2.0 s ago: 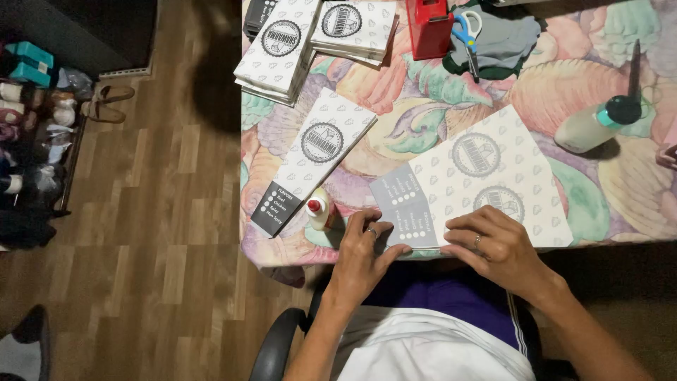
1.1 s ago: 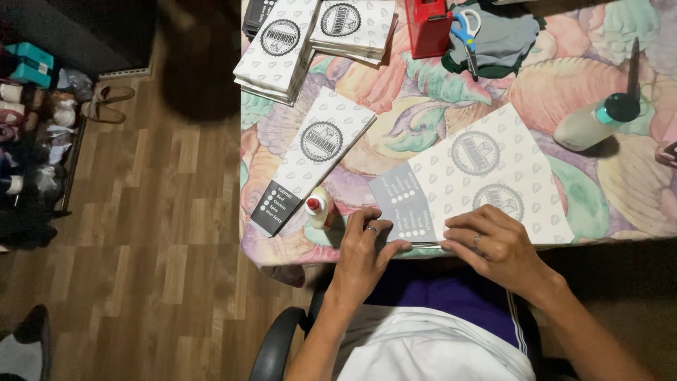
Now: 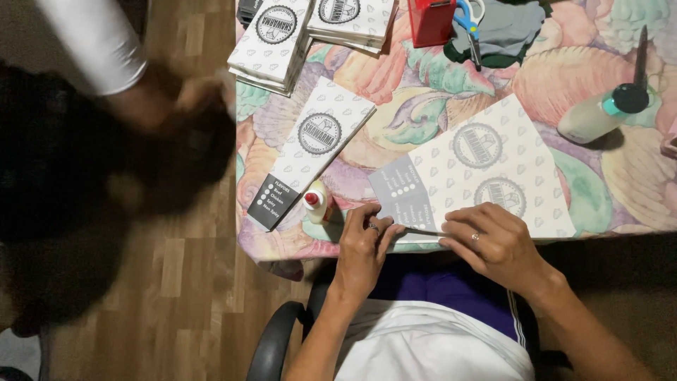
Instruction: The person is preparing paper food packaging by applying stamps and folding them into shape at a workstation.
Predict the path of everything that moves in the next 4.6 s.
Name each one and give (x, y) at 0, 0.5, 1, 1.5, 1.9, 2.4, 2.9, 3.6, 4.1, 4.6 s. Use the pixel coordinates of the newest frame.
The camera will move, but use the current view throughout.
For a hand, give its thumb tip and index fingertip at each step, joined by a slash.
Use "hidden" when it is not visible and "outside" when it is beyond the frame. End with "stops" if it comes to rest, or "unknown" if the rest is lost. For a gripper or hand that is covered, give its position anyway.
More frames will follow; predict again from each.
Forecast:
left hand: (401, 226)/(390, 220) (404, 239)/(389, 215) (401, 241)/(388, 217) (402, 239)/(396, 233) (402, 235)/(394, 233) (401, 231)/(393, 234) (400, 227)/(390, 235) (400, 227)/(390, 234) (394, 241)/(411, 223) (415, 262)/(431, 229)
right hand: (443, 236)/(443, 229) (447, 236)/(444, 233) (445, 238)/(446, 233) (445, 235)/(445, 234) (443, 236)/(441, 235) (444, 232)/(445, 232) (442, 230)/(444, 226) (445, 232)/(446, 224) (444, 231)/(451, 228) (477, 228)/(481, 226)

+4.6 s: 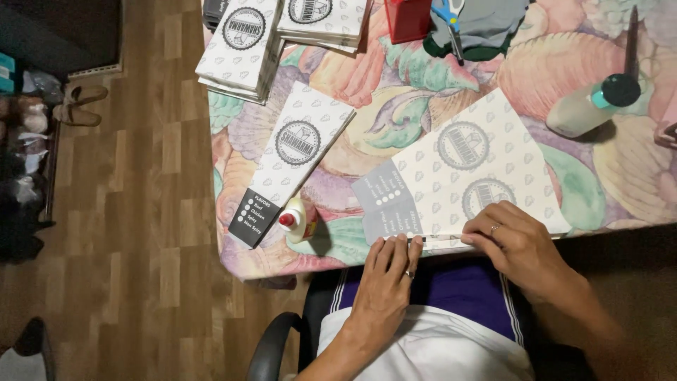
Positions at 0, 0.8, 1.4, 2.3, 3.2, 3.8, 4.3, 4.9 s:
frosted bottle with teal cap: (589, 107) (589, 107) (589, 107) (589, 107) (589, 107) (585, 113) (547, 233) (582, 227)
left hand: (403, 273)/(417, 238) (414, 259)/(444, 235) (421, 256)/(470, 232) (420, 253)/(470, 230) (412, 257)/(466, 232) (405, 257)/(468, 231) (414, 255)/(466, 230) (413, 255)/(467, 231)
right hand: (464, 235)/(469, 232) (463, 231)/(471, 230) (490, 231)/(496, 228) (501, 227)/(513, 224) (558, 224)/(561, 224) (550, 131)/(599, 106) (519, 244)/(548, 209) (552, 242)/(589, 207)

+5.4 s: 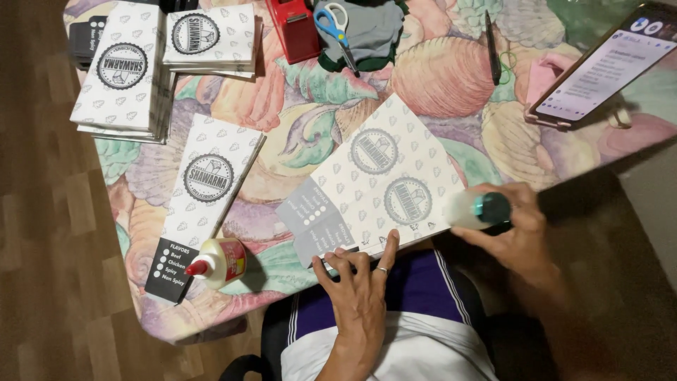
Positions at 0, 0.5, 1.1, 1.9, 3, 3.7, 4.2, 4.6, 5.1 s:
printed shawarma paper wrapper: (379, 185) (375, 188) (373, 187) (364, 193) stops
frosted bottle with teal cap: (475, 210) (450, 220) (407, 237) (346, 261) (285, 285) (279, 287) (280, 285) (272, 280) (285, 274)
white glue bottle with red nozzle: (220, 261) (220, 261) (220, 261) (220, 261) (220, 261) (220, 261) (293, 140) (424, 46) (455, 10)
left hand: (351, 268)/(393, 232) (351, 269)/(357, 245) (388, 276)/(359, 244) (360, 266)/(328, 244) (305, 280)/(262, 271) (302, 277)/(259, 266) (301, 276)/(262, 266) (295, 273)/(254, 264) (312, 263)/(267, 252)
right hand: (456, 228)/(472, 196) (432, 241)/(447, 201) (393, 261)/(395, 217) (384, 252)/(385, 239) (309, 230)/(300, 214) (292, 160)/(274, 141) (286, 149)/(295, 121) (414, 46)/(440, 24) (441, 26)/(470, 1)

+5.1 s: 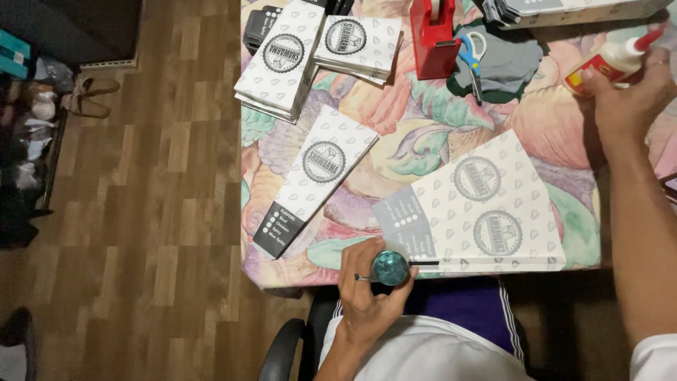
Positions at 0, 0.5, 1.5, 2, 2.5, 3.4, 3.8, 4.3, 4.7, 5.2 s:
printed shawarma paper wrapper: (473, 210) (471, 209) (477, 209) (476, 210) (480, 203) (468, 196) (466, 196) (469, 205) (471, 219) (472, 218)
frosted bottle with teal cap: (389, 267) (461, 267) (342, 252) stops
left hand: (414, 265)/(382, 244) (471, 268)/(458, 244) (425, 268)/(426, 269) (408, 262)/(410, 287) (460, 287)/(453, 269) (458, 260)/(447, 237) (457, 257)/(447, 236) (456, 257)/(447, 236) (453, 259)/(445, 244) (433, 233)/(433, 230)
right hand: (582, 75)/(624, 59) (483, 266)/(483, 268) (491, 267)/(482, 259) (476, 268)/(479, 257) (491, 255)/(494, 252) (462, 187)/(462, 183) (449, 152)/(451, 141) (468, 169)/(472, 163) (463, 244)/(459, 240) (463, 243)/(461, 243)

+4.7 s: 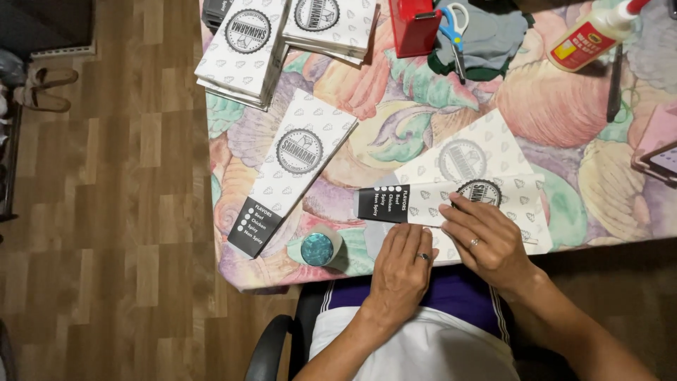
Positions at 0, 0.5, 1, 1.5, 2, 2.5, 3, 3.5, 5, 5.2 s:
printed shawarma paper wrapper: (455, 203) (455, 202) (453, 205) (457, 203) (455, 202) (457, 203) (456, 202) (454, 201) (481, 203) (452, 206)
frosted bottle with teal cap: (322, 247) (322, 247) (322, 247) (322, 247) (322, 247) (322, 247) (322, 247) (322, 247) (398, 205) (464, 187)
left hand: (437, 245)/(429, 230) (416, 219)/(416, 216) (406, 221)/(413, 215) (413, 219)/(415, 210) (409, 220)/(418, 211) (416, 225)/(420, 213) (451, 244)/(449, 215) (450, 241)/(448, 214) (433, 258)/(447, 235) (430, 259)/(451, 216)
right hand: (447, 229)/(443, 225) (447, 228)/(445, 228) (501, 240)/(493, 230) (502, 241)/(497, 230) (498, 241)/(495, 231) (493, 239)/(478, 231) (482, 239)/(480, 229) (459, 223)/(459, 195) (410, 215)/(389, 187) (466, 214)/(458, 178)

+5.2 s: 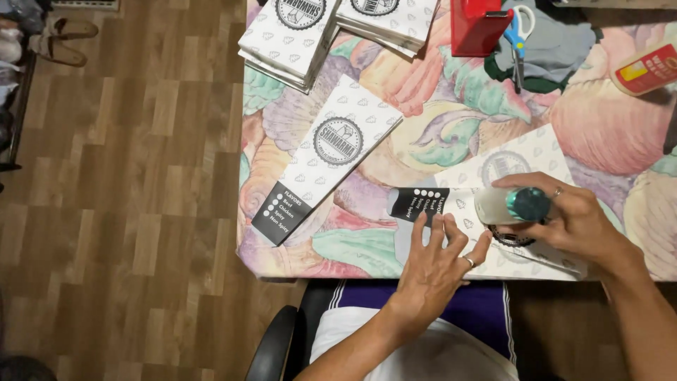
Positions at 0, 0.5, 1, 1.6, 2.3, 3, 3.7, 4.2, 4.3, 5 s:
printed shawarma paper wrapper: (489, 222) (506, 219) (490, 215) (488, 221) (502, 229) (498, 229) (352, 160) (358, 171) stops
frosted bottle with teal cap: (508, 205) (423, 185) (591, 194) (477, 189) (488, 196) (670, 214) outside stops
left hand: (456, 273)/(488, 233) (465, 271)/(488, 237) (461, 272)/(490, 232) (471, 289)/(491, 237) (461, 270)/(498, 244) (470, 247)/(466, 253) (313, 167)/(312, 157) (333, 184)/(333, 173) (397, 216)/(396, 203) (468, 269)/(462, 257)
right hand: (507, 233)/(505, 195) (421, 210)/(418, 168) (572, 220)/(594, 178) (467, 216)/(473, 165) (461, 226)/(473, 176) (616, 208)/(675, 202) (632, 226)/(670, 224) (631, 251)/outside (598, 253)/(614, 263) (523, 278)/(526, 267)

